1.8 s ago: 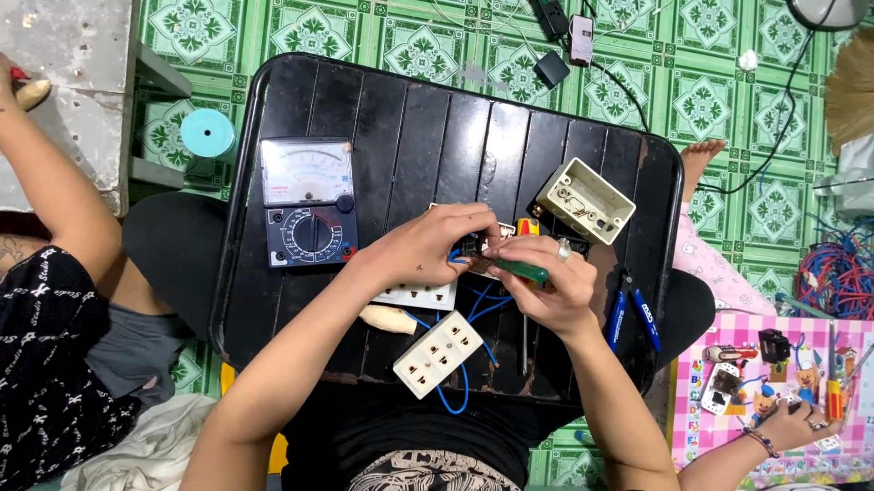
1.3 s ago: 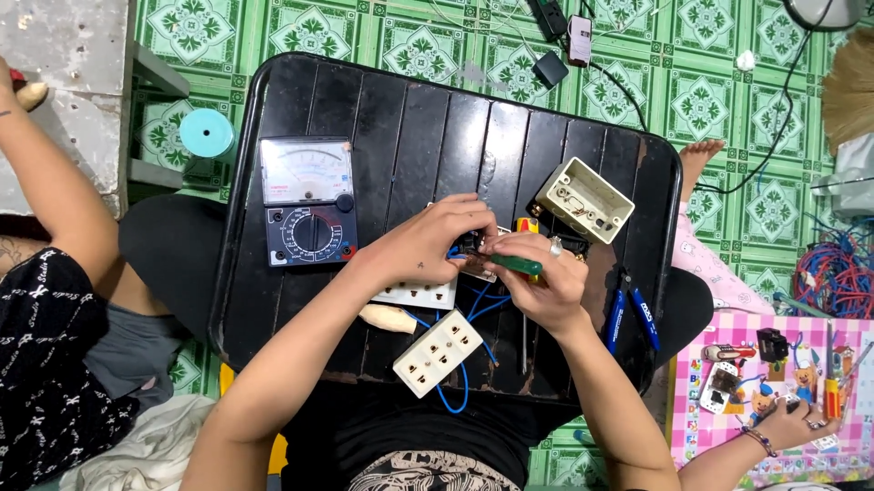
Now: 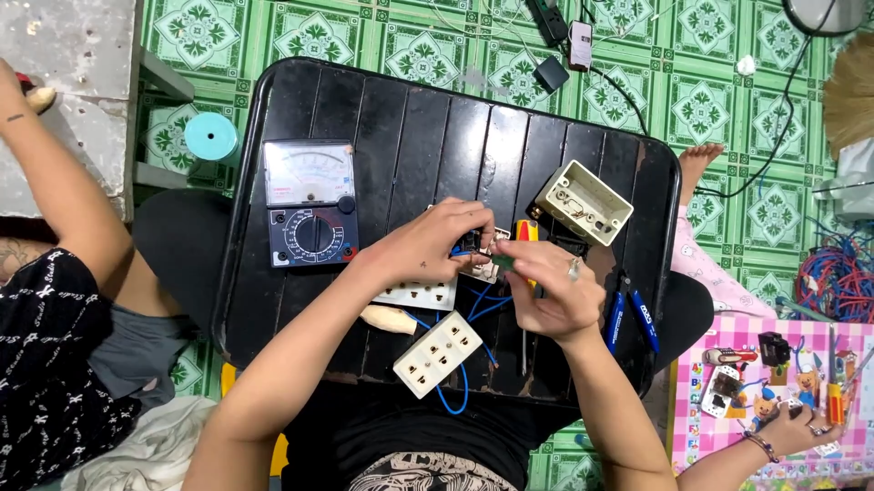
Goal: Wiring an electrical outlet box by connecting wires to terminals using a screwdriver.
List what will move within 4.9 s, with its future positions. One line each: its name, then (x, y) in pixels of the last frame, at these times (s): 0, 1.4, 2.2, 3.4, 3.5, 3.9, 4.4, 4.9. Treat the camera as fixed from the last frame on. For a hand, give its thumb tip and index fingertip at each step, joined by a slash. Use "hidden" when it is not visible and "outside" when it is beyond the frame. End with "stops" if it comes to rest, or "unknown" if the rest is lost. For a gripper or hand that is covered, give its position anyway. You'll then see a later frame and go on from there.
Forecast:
left hand: (472, 262)/(482, 247) (478, 259)/(480, 248) (461, 256)/(504, 221) (471, 257)/(500, 226) (477, 259)/(500, 227) (469, 257)/(495, 231) (467, 257)/(493, 234) (467, 257)/(499, 229)
right hand: (500, 263)/(511, 262) (507, 264)/(521, 249) (486, 252)/(539, 223) (482, 252)/(520, 236) (480, 253)/(519, 240) (476, 254)/(486, 254) (483, 257)/(489, 246) (478, 252)/(480, 249)

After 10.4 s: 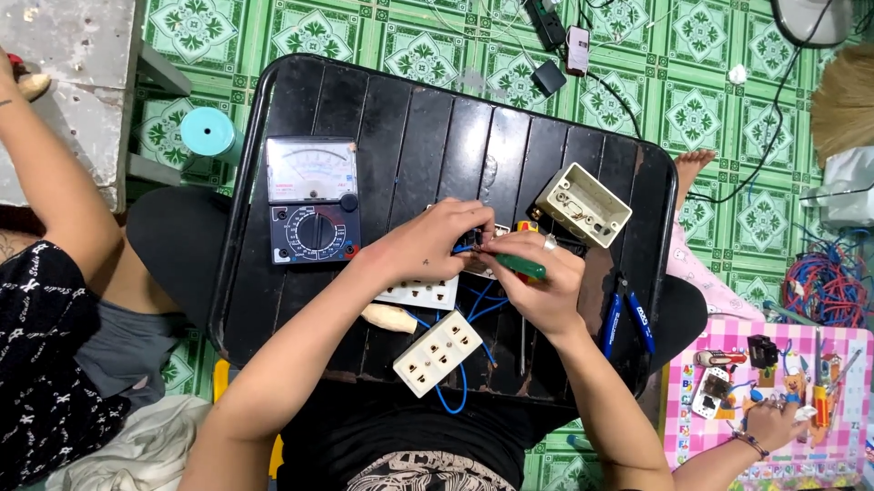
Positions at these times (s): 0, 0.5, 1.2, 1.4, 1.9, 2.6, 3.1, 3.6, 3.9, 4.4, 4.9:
green-handled screwdriver: (515, 263) (528, 241) (535, 235) (533, 238) (534, 248) (530, 281) (549, 284) (661, 251) (642, 242) (630, 254) (577, 258)
left hand: (466, 255)/(506, 219) (472, 253)/(504, 222) (482, 258)/(495, 227) (480, 258)/(495, 231) (482, 260)/(492, 235) (474, 261)/(498, 231) (486, 263)/(495, 225) (473, 258)/(488, 226) (477, 249)/(497, 226) stops
right hand: (483, 250)/(489, 246) (501, 245)/(501, 228) (506, 238)/(505, 222) (508, 241)/(504, 227) (493, 260)/(501, 228) (487, 270)/(490, 261) (489, 266)/(502, 262) (619, 232)/(625, 231) (608, 228)/(612, 216) (570, 243)/(580, 232) (506, 250)/(528, 244)

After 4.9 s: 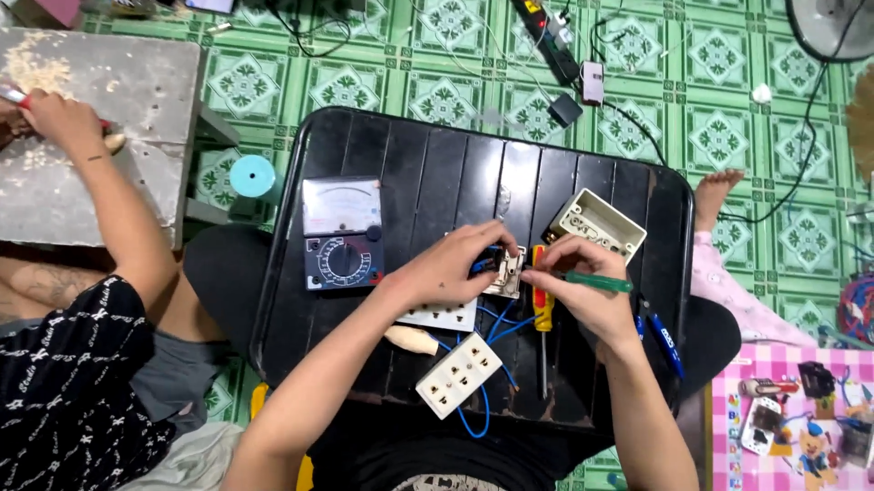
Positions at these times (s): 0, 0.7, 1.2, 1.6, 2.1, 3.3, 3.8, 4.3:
green-handled screwdriver: (591, 281) (551, 296) (570, 293) (602, 276) (550, 303) (560, 299) (601, 293) (648, 275)
black socket module: (488, 259) (506, 261) (522, 258) (572, 230) (503, 259) (518, 250) (517, 250) (558, 249)
left hand: (494, 275)/(511, 252) (507, 285)/(512, 243) (505, 286)/(508, 238) (509, 284)/(512, 244) (513, 268)/(528, 238) (513, 274)/(525, 228) (515, 273)/(528, 222) (547, 264)/(567, 231)
right hand: (521, 276)/(542, 269) (514, 285)/(519, 236) (522, 274)/(531, 238) (560, 253)/(581, 217) (514, 279)/(522, 246) (528, 254)/(528, 251) (571, 238)/(571, 239) (624, 220)/(623, 220)

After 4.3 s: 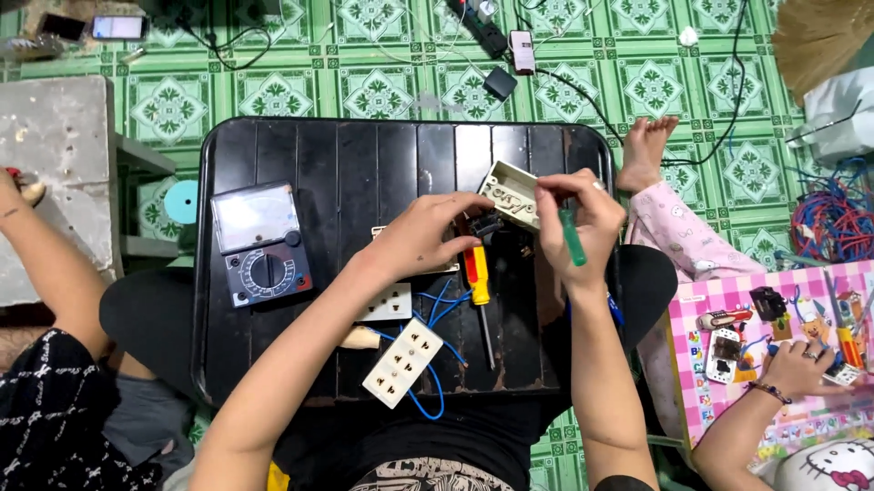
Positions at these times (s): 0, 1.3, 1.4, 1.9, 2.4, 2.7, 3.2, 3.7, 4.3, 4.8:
green-handled screwdriver: (571, 235) (513, 229) (508, 225) (531, 221) (511, 226) (534, 238) (483, 258) (451, 248) (445, 251) (443, 254)
white outlet plate with blue wires: (426, 256) (430, 253) (431, 253) (442, 244) (450, 240) (426, 252) (420, 241) (420, 239) (424, 239) (423, 246)
left hand: (477, 241)/(491, 204) (407, 272)/(412, 227) (407, 271)/(411, 227) (424, 259)/(420, 226) (434, 259)/(429, 219) (405, 269)/(412, 225) (397, 264)/(410, 220) (399, 263)/(407, 217) (406, 263)/(411, 221) (415, 268)/(420, 222)
right hand: (541, 184)/(538, 184) (473, 228)/(475, 226) (468, 232)/(472, 230) (495, 215)/(496, 205) (496, 222)/(484, 182) (502, 216)/(511, 216) (458, 252)/(458, 248) (420, 253)/(428, 246) (419, 251)/(426, 249) (424, 258)/(427, 251)

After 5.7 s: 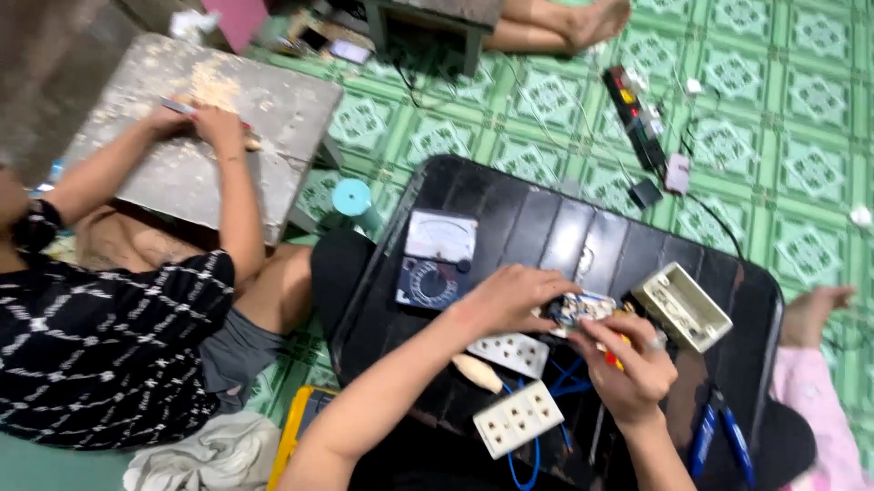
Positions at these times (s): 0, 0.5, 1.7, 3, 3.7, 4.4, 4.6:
left hand: (548, 324)/(576, 286) (538, 324)/(567, 284) (536, 326)/(553, 293) (541, 325)/(552, 294) (532, 318)/(554, 291) (542, 311)/(556, 290) (537, 307)/(557, 286)
right hand: (575, 331)/(588, 321) (587, 316)/(593, 311) (572, 318)/(565, 311) (572, 315)/(563, 307) (575, 315)/(567, 306) (557, 320)/(570, 305) (570, 312)/(562, 303)

